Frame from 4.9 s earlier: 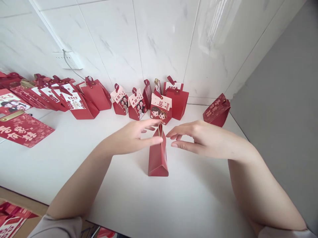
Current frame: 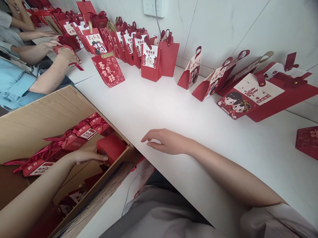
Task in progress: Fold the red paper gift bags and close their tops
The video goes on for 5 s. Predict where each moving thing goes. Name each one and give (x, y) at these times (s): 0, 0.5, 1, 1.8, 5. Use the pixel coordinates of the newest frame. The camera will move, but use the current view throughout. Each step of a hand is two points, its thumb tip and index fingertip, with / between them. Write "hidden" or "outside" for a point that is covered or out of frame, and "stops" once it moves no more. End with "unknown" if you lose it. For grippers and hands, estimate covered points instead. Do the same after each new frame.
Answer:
red window gift bag with gold tab: (111, 147) (79, 124) (136, 102) (135, 104) hidden
left hand: (110, 158)/(114, 151) (77, 135)/(76, 127) (65, 82)/(107, 92) (98, 99)/(102, 99) unknown
right hand: (150, 143)/(141, 144) (139, 131)/(136, 110) (166, 85)/(158, 81) (158, 98)/(161, 81) (177, 125)/(173, 120)

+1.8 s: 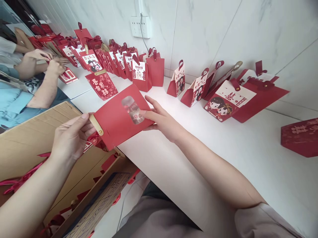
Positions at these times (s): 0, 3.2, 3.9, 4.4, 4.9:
right hand: (138, 112)/(145, 95) (163, 133)/(159, 129) (192, 144)/(185, 133) (192, 141)/(186, 130) (192, 139)/(186, 130)

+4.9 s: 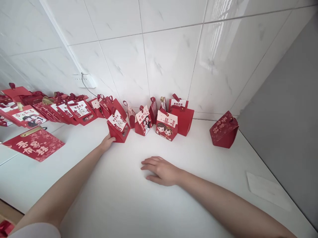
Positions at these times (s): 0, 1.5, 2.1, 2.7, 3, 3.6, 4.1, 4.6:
red window gift bag with white illustrated card and ribbon: hidden (161, 142) (163, 140) (167, 142) (166, 142) (166, 140) (163, 140) (165, 136)
right hand: (148, 179)/(142, 170) (168, 150)/(169, 148) (172, 145)/(170, 146) (179, 143)/(173, 139) (176, 143)/(174, 144) (175, 143)/(174, 144) (174, 149)/(172, 139) (183, 149)/(183, 130)

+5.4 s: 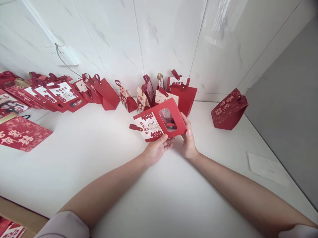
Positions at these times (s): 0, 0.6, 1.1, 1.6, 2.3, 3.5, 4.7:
red window gift bag with white illustrated card and ribbon: (160, 121) (159, 115) (156, 118) (158, 128) (158, 137) (159, 140) (159, 140)
left hand: (167, 134)/(169, 130) (154, 126)/(157, 120) (142, 118)/(152, 116) unknown
right hand: (188, 129)/(181, 113) (166, 140)/(179, 116) (172, 133)/(173, 119) (167, 134)/(167, 122) (169, 136)/(168, 128) (168, 131)/(165, 122) (167, 134)/(160, 128)

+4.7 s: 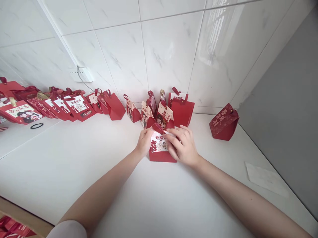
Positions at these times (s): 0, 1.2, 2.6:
left hand: (155, 126)/(158, 134) (133, 110)/(140, 110) (166, 136)/(167, 135)

